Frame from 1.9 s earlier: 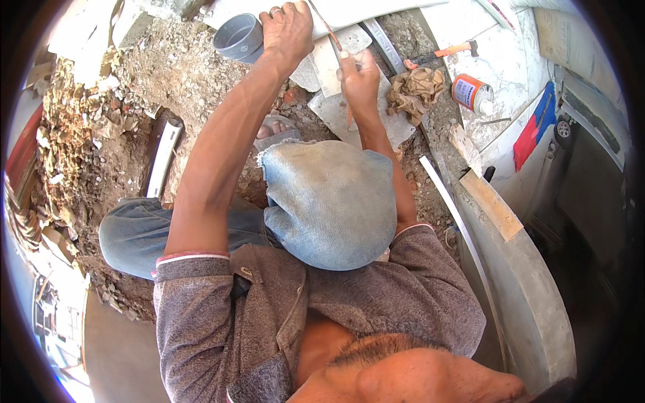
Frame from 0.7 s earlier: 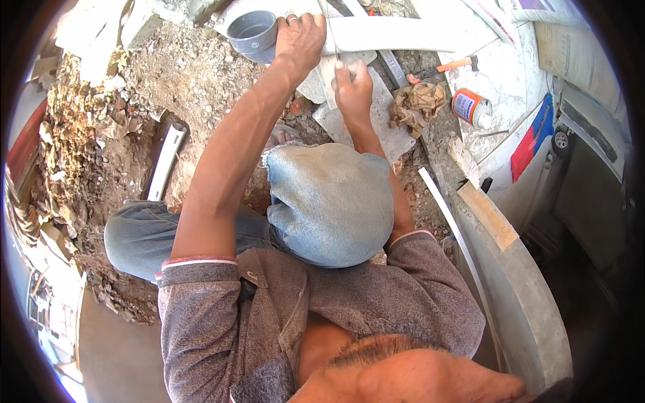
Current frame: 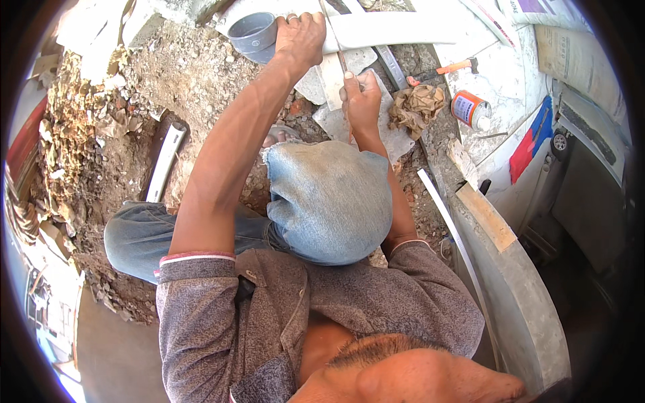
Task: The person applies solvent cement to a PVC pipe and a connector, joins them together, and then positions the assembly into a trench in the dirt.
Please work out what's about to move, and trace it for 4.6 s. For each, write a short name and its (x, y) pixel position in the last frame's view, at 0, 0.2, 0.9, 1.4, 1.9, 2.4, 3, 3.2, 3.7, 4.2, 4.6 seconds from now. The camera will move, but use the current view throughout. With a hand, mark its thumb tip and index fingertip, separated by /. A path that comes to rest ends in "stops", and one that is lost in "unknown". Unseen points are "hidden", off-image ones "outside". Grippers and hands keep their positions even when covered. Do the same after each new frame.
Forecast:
white PVC pipe with gray elbow: (345, 31) (347, 30) (348, 32) (345, 26) (358, 29) (355, 24) (356, 23) (361, 29) (358, 21) (355, 30) (351, 29)
thin orange hacksaw blade: (341, 56) (337, 39) (343, 57) (331, 26) (333, 26) (330, 22) (336, 42) (338, 35) (338, 37) (340, 36) (338, 54)
left hand: (310, 44)/(311, 22) (311, 48)/(310, 22) (312, 48)/(311, 22) (311, 49)/(313, 23) (311, 52)/(315, 17) (321, 32)/(318, 16) (321, 33)/(319, 17) (318, 35)/(315, 17) stops
right hand: (345, 70)/(346, 76) (342, 58)/(344, 67) (343, 66)/(347, 73) (336, 46)/(339, 46) (336, 35)/(335, 39) (338, 28)/(339, 32) (343, 49)/(345, 55) (339, 39)/(340, 47) (339, 41)/(340, 45) (341, 50)/(339, 56) (343, 57)/(344, 65)

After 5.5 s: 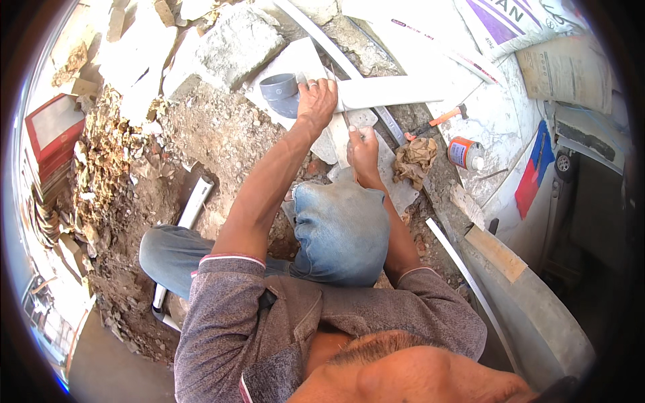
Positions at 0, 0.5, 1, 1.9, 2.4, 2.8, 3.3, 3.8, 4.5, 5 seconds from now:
white PVC pipe with gray elbow: (355, 93) (358, 90) (352, 91) (357, 90) (353, 91) (351, 89) (349, 84) (355, 85) (350, 85) (352, 77)
thin orange hacksaw blade: (346, 118) (344, 93) (345, 120) (355, 119) (343, 114) (344, 116) (340, 108) (340, 89) (340, 105) (350, 99)
right hand: (349, 124)/(349, 128) (349, 107)/(350, 110) (350, 122)/(351, 127) (357, 126)/(356, 134) (348, 121)/(349, 127) (351, 118)/(351, 123) (351, 126)/(353, 133) (346, 107)/(347, 111) (343, 114)/(344, 120) (355, 114)/(358, 120)

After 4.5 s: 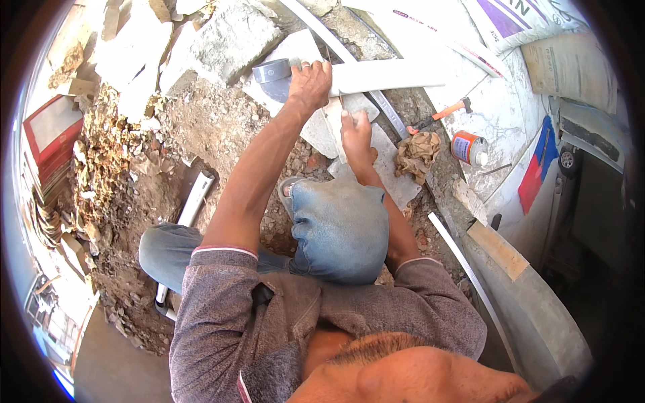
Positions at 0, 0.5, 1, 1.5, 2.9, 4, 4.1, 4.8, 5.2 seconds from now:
left hand: (321, 93)/(322, 69) (329, 95)/(326, 70) (335, 78)/(332, 65) (313, 91)/(318, 75) (329, 87)/(330, 70) (325, 96)/(321, 68) (324, 98)/(320, 70) (319, 101)/(311, 74) (318, 96)/(308, 69)
right hand: (343, 107)/(344, 113) (355, 108)/(358, 114) (356, 107)/(342, 117) (359, 108)/(349, 115) (352, 116)/(360, 118) (353, 119)/(349, 117) (351, 123)/(348, 121) (339, 111)/(341, 110) (344, 122)/(345, 120)

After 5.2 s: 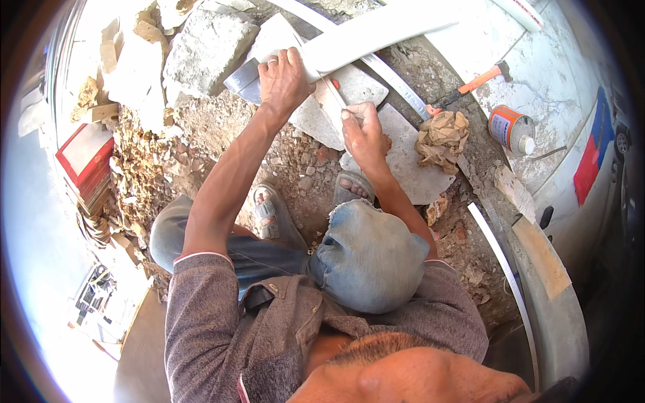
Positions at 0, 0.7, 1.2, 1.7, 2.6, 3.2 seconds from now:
thin orange hacksaw blade: (335, 96) (319, 74) (330, 100) (318, 69) (328, 73) (331, 88)
right hand: (338, 112)/(342, 108) (325, 89)/(326, 93) (331, 104)/(333, 107) (326, 83)/(327, 86) (325, 82)/(329, 85) (333, 97)/(335, 99)

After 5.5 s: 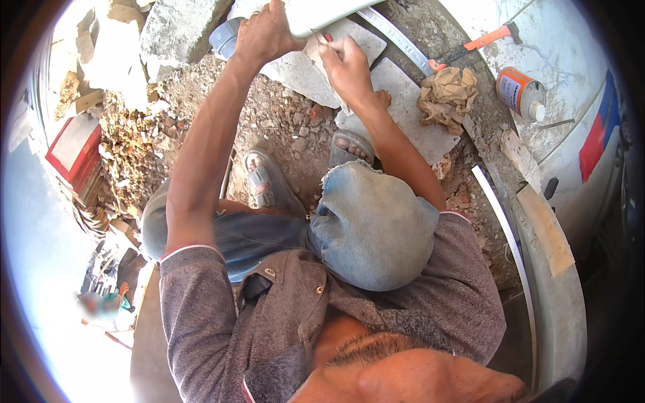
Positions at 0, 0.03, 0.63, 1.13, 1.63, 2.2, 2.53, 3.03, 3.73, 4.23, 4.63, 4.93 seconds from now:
white PVC pipe with gray elbow: (322, 10) (314, 8) (318, 10) (332, 18) (335, 8) (336, 6) (331, 6) (335, 14) (334, 10) (338, 5) (347, 18) (344, 20)
thin orange hacksaw blade: (317, 37) (315, 47) (308, 24) (318, 46) (321, 37) (323, 37) (323, 35) (335, 58) (334, 55) (335, 42) (339, 45) (352, 73)
left hand: (300, 34)/(273, 13) (296, 35)/(269, 15) (303, 30)/(274, 12) (304, 47)/(284, 15) (310, 43)/(288, 13) (311, 40)/(286, 16) (309, 36)/(283, 14) (312, 42)/(288, 19) (310, 42)/(285, 16) (312, 36)/(288, 14) (316, 46)/(300, 21) (317, 47)/(297, 20)
right hand: (323, 46)/(328, 50) (328, 58)/(331, 63) (314, 34)/(320, 38) (318, 45)/(322, 47) (323, 39)/(327, 40) (327, 45)/(332, 46) (329, 45)/(332, 48) (350, 81)/(351, 85) (341, 69)/(342, 73) (338, 54)/(340, 59) (337, 53)/(340, 54) (359, 89)/(362, 95)

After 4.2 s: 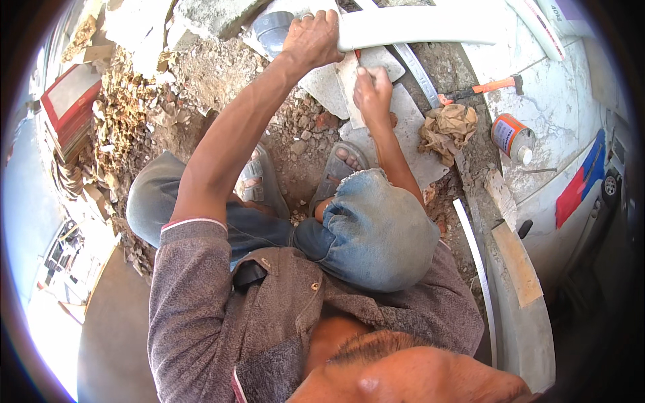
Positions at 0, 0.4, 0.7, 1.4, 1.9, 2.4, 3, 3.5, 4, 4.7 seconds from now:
white PVC pipe with gray elbow: (370, 28) (374, 42) (371, 43) (368, 34) (364, 26) (365, 31) (360, 26) stops
thin orange hacksaw blade: (358, 59) (358, 64) (365, 92) (363, 83) (354, 49) (360, 76) (351, 49) (361, 76) (349, 44) (348, 44)
left hand: (338, 49)/(323, 23) (339, 59)/(332, 33) (340, 60)/(329, 32) (339, 54)/(323, 28) (340, 51)/(326, 22) (340, 53)/(325, 27) (333, 47)/(321, 22) stops
right hand: (357, 71)/(358, 76) (355, 70)/(357, 72) (368, 107)/(369, 113) (369, 93)/(368, 99) (358, 65)/(359, 71) (365, 92)/(365, 96) (354, 66)/(355, 69) (363, 88)/(365, 93) (351, 58)/(353, 63) (352, 53)/(354, 60)

